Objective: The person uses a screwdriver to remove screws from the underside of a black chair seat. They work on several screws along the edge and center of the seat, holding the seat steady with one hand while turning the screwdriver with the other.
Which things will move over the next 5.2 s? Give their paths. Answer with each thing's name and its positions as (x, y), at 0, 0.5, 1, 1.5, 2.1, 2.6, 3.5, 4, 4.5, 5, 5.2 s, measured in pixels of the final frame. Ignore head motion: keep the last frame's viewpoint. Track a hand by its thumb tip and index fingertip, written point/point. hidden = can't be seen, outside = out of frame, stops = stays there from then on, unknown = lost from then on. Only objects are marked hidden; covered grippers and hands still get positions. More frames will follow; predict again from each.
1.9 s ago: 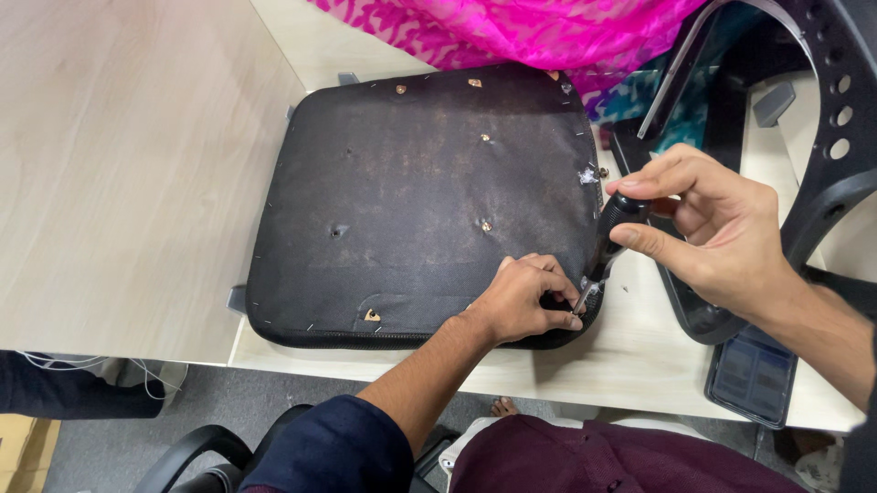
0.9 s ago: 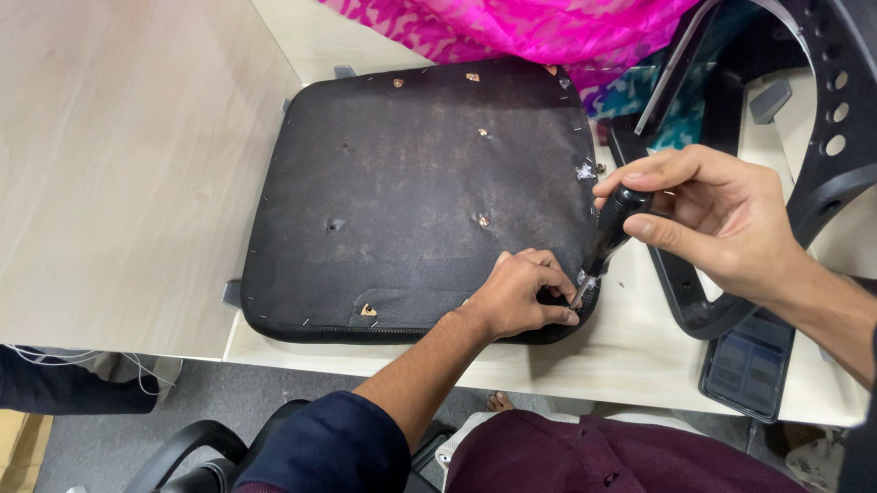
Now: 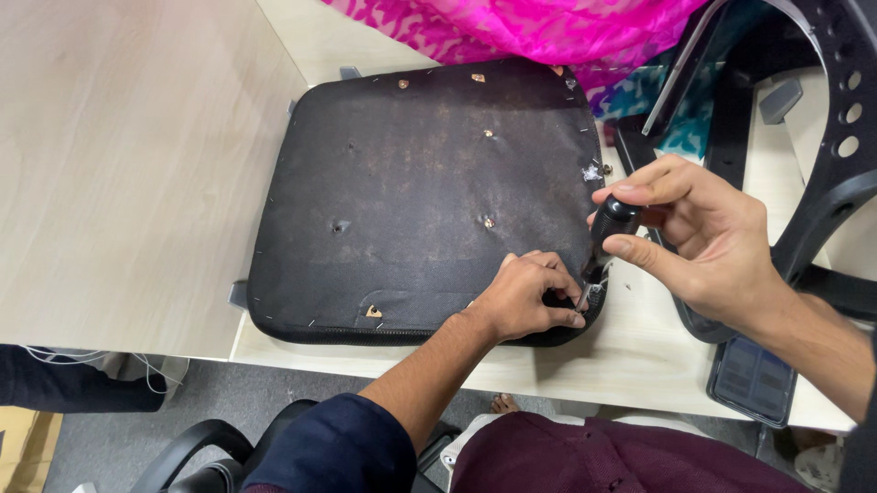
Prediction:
black-handled screwdriver: (603, 246) (594, 249) (600, 240) (574, 180) (519, 152) (504, 148) (496, 155) (479, 160) (494, 150) stops
left hand: (582, 328)/(576, 308) (582, 329)/(576, 309) (580, 329)/(574, 309) (531, 255)/(528, 226) (499, 237)/(492, 226) (500, 238)/(490, 225) (508, 241)/(491, 228) stops
right hand: (614, 245)/(617, 205) (595, 259)/(612, 218) (596, 245)/(623, 203) (572, 177)/(583, 107) (517, 149)/(531, 90) (501, 145)/(511, 89) (510, 157)/(496, 112) (486, 165)/(475, 125) (484, 150)/(498, 110) (496, 152)/(491, 110) (494, 154)/(493, 112)

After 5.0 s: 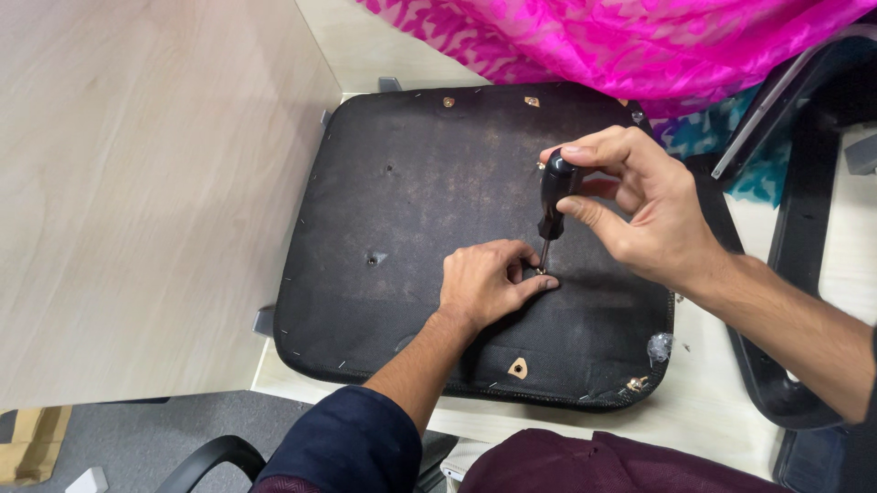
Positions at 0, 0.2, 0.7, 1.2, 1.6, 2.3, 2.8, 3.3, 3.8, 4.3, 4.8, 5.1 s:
black-handled screwdriver: (554, 207) (556, 206) (581, 187) (783, 255) (698, 255) (712, 186) (631, 157) (588, 199) (575, 207) (559, 206) (557, 210) (564, 215)
left hand: (556, 287)/(530, 270) (555, 287)/(529, 270) (554, 279)/(530, 268) (639, 277)/(633, 261) (654, 283)/(661, 254) (574, 294)/(555, 259) (542, 281)/(543, 265) stops
right hand: (564, 206)/(566, 161) (561, 207)/(568, 162) (587, 165)/(618, 117) (713, 195)/(735, 197) (698, 290)/(701, 266) (683, 199)/(703, 154) (637, 144)/(680, 61) (589, 193)/(615, 129) (564, 192)/(583, 148) (558, 200)/(547, 152) (557, 209)/(545, 153) (554, 217)/(550, 169)

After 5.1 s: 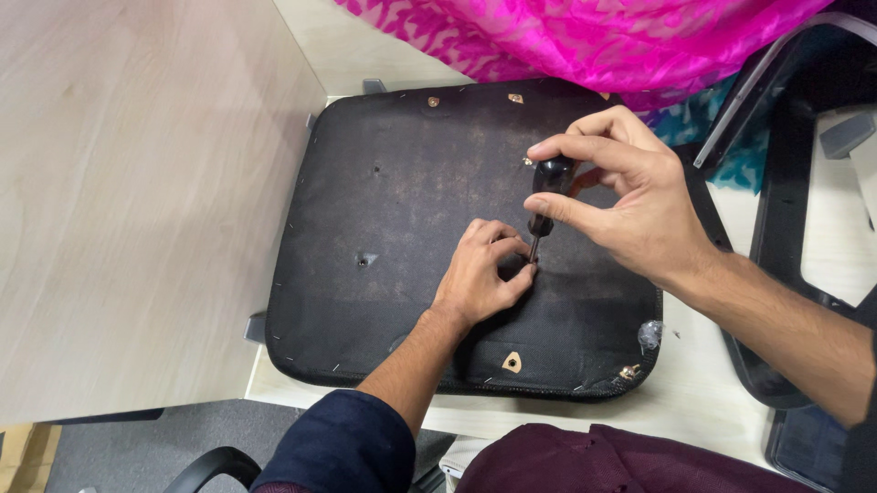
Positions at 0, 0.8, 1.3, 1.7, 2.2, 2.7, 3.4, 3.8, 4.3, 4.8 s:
right hand: (536, 208)/(530, 161) (554, 184)/(538, 140) (546, 186)/(529, 137) (534, 194)/(522, 155) (533, 192)/(522, 153) (533, 190)/(521, 148) (532, 191)/(525, 152) (548, 177)/(526, 134) (535, 182)/(526, 141) (538, 187)/(529, 143)

